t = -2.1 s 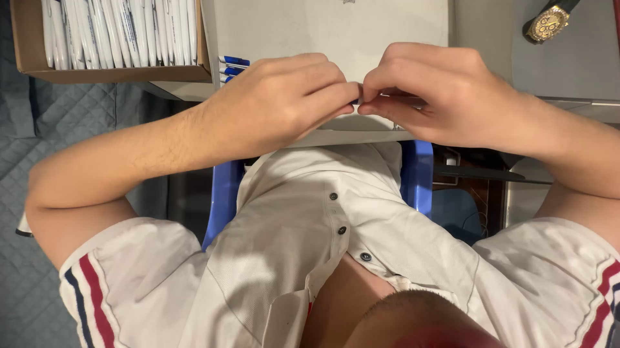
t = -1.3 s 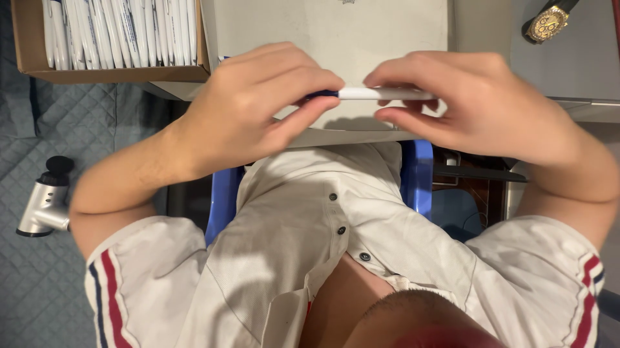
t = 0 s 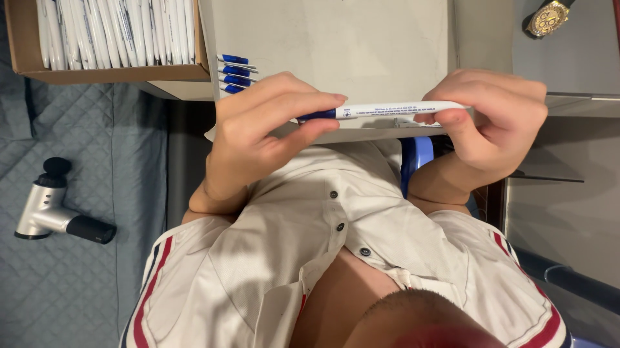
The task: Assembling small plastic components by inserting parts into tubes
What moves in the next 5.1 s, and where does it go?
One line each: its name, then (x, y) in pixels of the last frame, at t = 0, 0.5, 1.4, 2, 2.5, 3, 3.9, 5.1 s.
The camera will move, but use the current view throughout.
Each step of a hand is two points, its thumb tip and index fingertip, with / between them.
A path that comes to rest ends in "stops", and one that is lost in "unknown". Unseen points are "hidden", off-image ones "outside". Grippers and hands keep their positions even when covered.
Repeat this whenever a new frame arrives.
white pen with blue top: (382, 109) (378, 109) (374, 94) (374, 100) (374, 114) (375, 106) (374, 114) (375, 102)
left hand: (338, 119)/(338, 100) (344, 120)/(344, 102) (333, 106)/(330, 94) (335, 112)/(333, 95) (342, 124)/(341, 103) (334, 115)/(330, 100) (343, 126)/(338, 105) (337, 114)/(336, 99)
right hand: (447, 111)/(425, 111) (462, 102)/(435, 121) (428, 94)/(434, 74) (439, 92)/(432, 94) (455, 99)/(432, 127) (431, 115)/(434, 92) (453, 112)/(431, 119) (426, 102)/(435, 89)

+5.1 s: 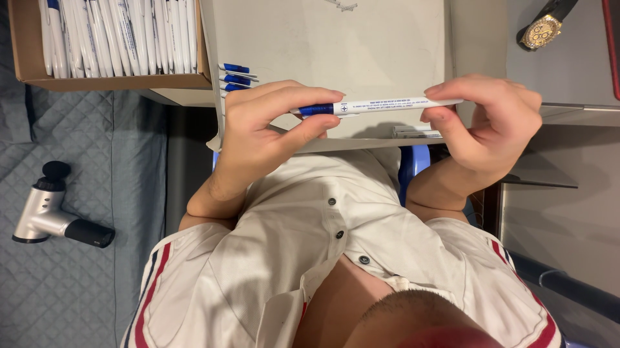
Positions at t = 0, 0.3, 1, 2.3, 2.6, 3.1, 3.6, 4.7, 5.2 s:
white pen with blue top: (378, 105) (378, 105) (378, 115) (379, 108) (377, 111) (379, 113) (380, 113) (379, 112) (377, 118)
left hand: (340, 117)/(339, 102) (341, 118)/(340, 99) (349, 126)/(348, 105) (342, 119)/(342, 103) (345, 122)/(344, 108) (347, 123)/(348, 107) (346, 122)/(346, 107) (341, 116)/(345, 104) (339, 129)/(344, 109)
right hand: (428, 105)/(437, 93) (437, 104)/(434, 91) (462, 107)/(438, 121) (443, 102)/(433, 100) (449, 101)/(430, 111) (456, 109)/(436, 126) (463, 119)/(438, 127) (435, 113)/(427, 114) (439, 120)/(427, 120)

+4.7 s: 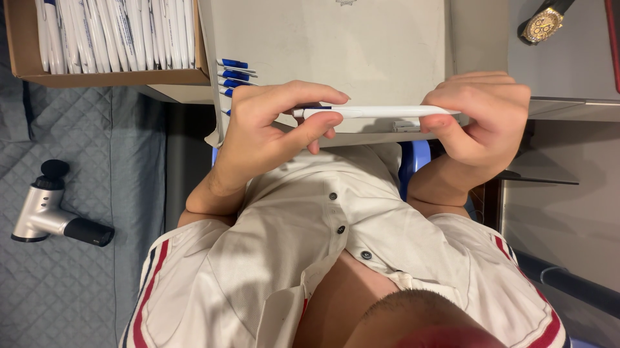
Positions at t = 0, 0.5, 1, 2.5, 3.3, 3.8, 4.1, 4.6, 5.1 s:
white pen with blue top: (376, 112) (374, 118) (373, 117) (357, 105) (243, 108) (91, 31) hidden hidden hidden
left hand: (338, 116)/(341, 104) (336, 129)/(341, 109) (332, 125)/(338, 108) (311, 107)/(311, 92) (212, 113)/(217, 93) outside outside/(99, 2) (107, 6)/(99, 6) outside
right hand: (432, 113)/(424, 114) (435, 120)/(424, 120) (437, 119)/(426, 122) (433, 103)/(415, 115) (423, 115)/(406, 105) (426, 109)/(411, 107) (423, 106)/(411, 107) (418, 104)/(408, 109) (414, 111)/(407, 111)

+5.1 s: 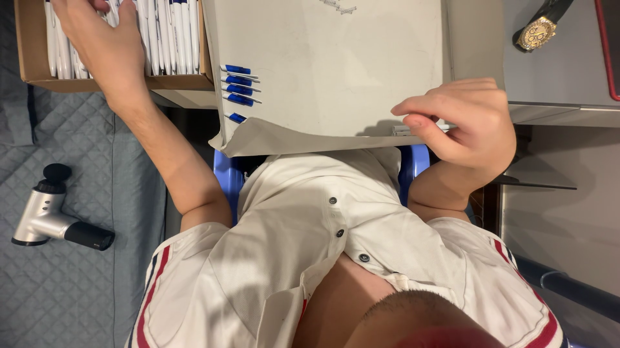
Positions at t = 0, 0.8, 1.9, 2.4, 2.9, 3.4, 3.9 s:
left hand: outside (149, 11)/(174, 6) (294, 103)/(284, 107) (267, 119)/(278, 132) (265, 127)/(273, 128) (263, 125)/(268, 126) (280, 123)/(275, 134)
right hand: (409, 113)/(403, 114) (417, 135)/(412, 131) (417, 67)/(416, 74) (409, 74)/(409, 82) (406, 72)/(404, 81) stops

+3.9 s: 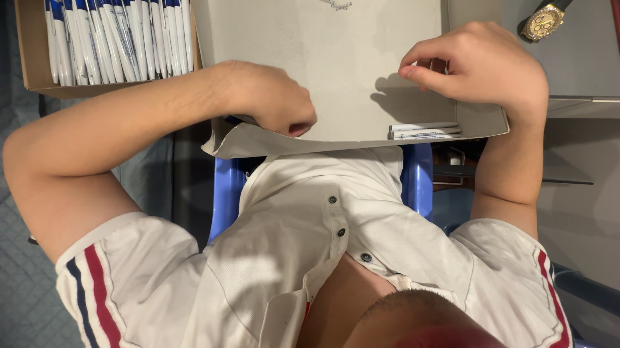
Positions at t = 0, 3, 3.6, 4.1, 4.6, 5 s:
thin white ink refill: hidden (401, 70) (403, 72) (403, 70) (404, 76) (403, 86)
right hand: (410, 66)/(408, 76) (408, 77)/(420, 90) (410, 77)/(419, 90) (409, 76)/(418, 90) (409, 79)/(412, 85) (406, 87)/(405, 92)

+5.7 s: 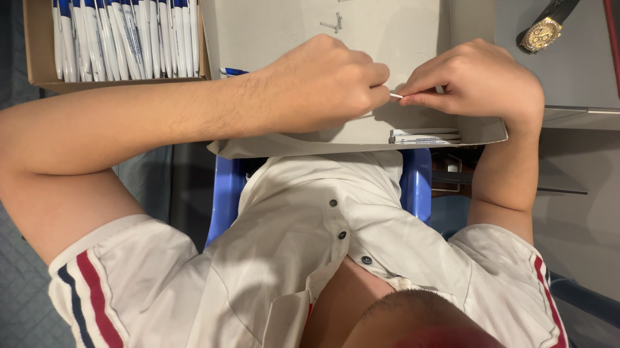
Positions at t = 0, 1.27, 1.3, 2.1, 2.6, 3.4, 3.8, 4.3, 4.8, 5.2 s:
thin white ink refill: (400, 97) (404, 97) (406, 97) (367, 93) (334, 90) (289, 76) (285, 75) (286, 75) (299, 83) (332, 87)
small metal spring: hidden hidden hidden hidden (338, 90) (309, 74) (305, 73) (308, 73) (317, 83) (339, 86)
white pen barrel: (424, 131) (424, 131) (424, 131) (424, 131) (424, 131) (424, 131) (423, 128) (425, 116) (426, 97) (432, 74)
left hand: (345, 80)/(352, 95) (365, 97)/(377, 108) (367, 99)/(377, 109) (358, 97)/(364, 97) (333, 84)/(290, 87) (298, 67)/(281, 75) (295, 62)/(278, 73) (299, 64)/(282, 71) (306, 71)/(288, 79) (323, 76)/(325, 76)
right hand: (406, 97)/(407, 102) (413, 91)/(411, 103) (414, 91)/(412, 104) (409, 98)/(402, 95) (419, 100)/(431, 104) (419, 124)/(436, 121) (418, 125)/(433, 118) (424, 119)/(435, 110) (426, 102)/(431, 96) (420, 70)/(432, 74)

